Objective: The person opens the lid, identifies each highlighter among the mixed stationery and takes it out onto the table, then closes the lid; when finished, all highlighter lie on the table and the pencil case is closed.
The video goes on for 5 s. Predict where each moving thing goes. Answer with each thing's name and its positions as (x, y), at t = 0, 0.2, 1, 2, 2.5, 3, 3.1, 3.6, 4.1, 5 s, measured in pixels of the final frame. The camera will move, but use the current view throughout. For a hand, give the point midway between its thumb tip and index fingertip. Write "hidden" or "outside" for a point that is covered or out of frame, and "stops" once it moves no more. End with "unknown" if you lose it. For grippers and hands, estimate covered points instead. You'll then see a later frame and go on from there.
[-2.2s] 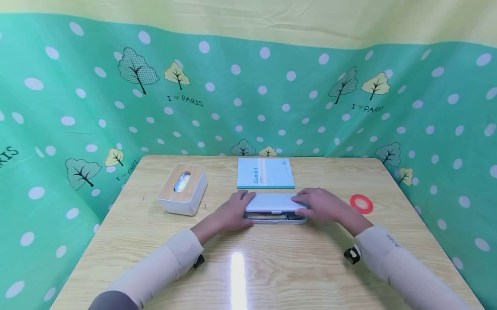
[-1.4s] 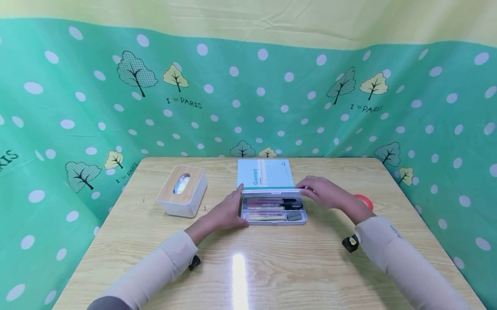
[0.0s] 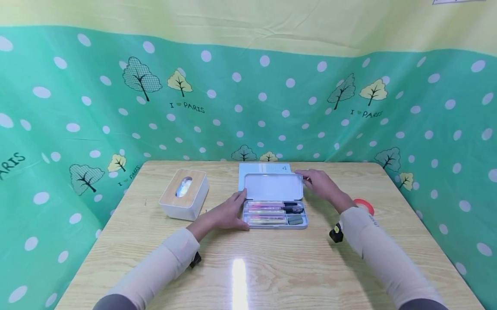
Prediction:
yellow highlighter: (267, 222) (267, 222) (267, 222) (267, 222) (267, 220) (280, 208) (285, 205) (309, 196) (320, 196) (326, 201)
right hand: (296, 176) (297, 177) (292, 193) (275, 224) (277, 222) (293, 211) (297, 208) (316, 199) (330, 199) (335, 203)

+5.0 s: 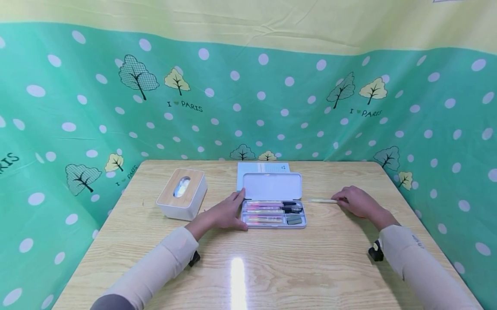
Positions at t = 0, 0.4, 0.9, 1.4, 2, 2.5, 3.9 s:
right hand: (334, 203) (334, 202) (325, 200) (301, 205) (279, 216) (274, 220) (272, 221)

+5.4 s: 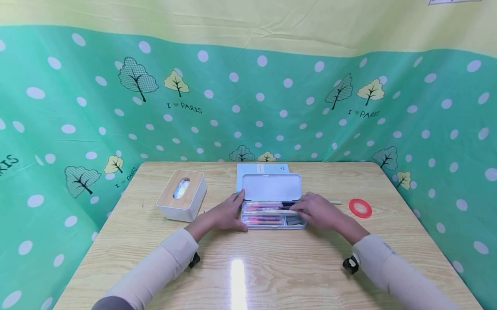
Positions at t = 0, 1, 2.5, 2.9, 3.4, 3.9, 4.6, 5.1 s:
orange highlighter: (280, 212) (312, 204) (324, 205) stops
right hand: (292, 214) (325, 207) (339, 207) (336, 207) (318, 207) (297, 211) (275, 220) (273, 224)

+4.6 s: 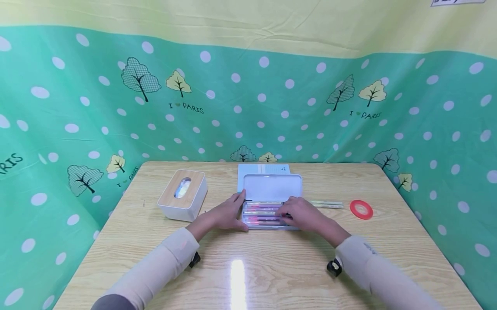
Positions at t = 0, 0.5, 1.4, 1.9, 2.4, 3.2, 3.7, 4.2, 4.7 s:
pink highlighter: (266, 223) (266, 223) (266, 223) (265, 221) (269, 218) (289, 211) (305, 207) (316, 206) (320, 206)
right hand: (275, 221) (274, 224) (273, 223) (274, 222) (280, 220) (301, 214) (318, 212) (328, 211) (334, 211)

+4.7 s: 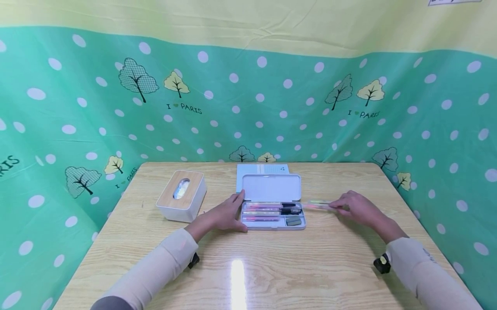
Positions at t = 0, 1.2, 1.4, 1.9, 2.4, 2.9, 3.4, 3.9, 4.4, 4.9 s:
right hand: (333, 211) (339, 211) (339, 211) (329, 208) (310, 211) (289, 214) (276, 219) (273, 223) stops

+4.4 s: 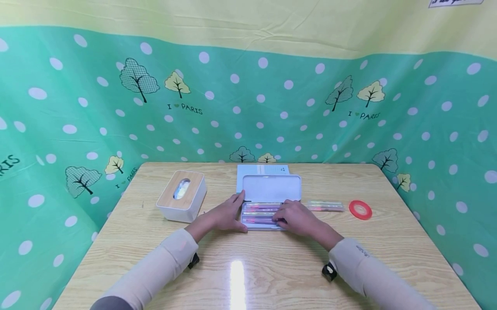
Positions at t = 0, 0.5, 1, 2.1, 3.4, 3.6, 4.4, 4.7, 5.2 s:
purple highlighter: (263, 220) (263, 221) (265, 219) (297, 210) (327, 213) (328, 213) (328, 212) (327, 212) (322, 211)
right hand: (272, 224) (271, 225) (273, 223) (307, 213) (339, 216) (339, 216) (341, 215) (341, 215) (337, 210)

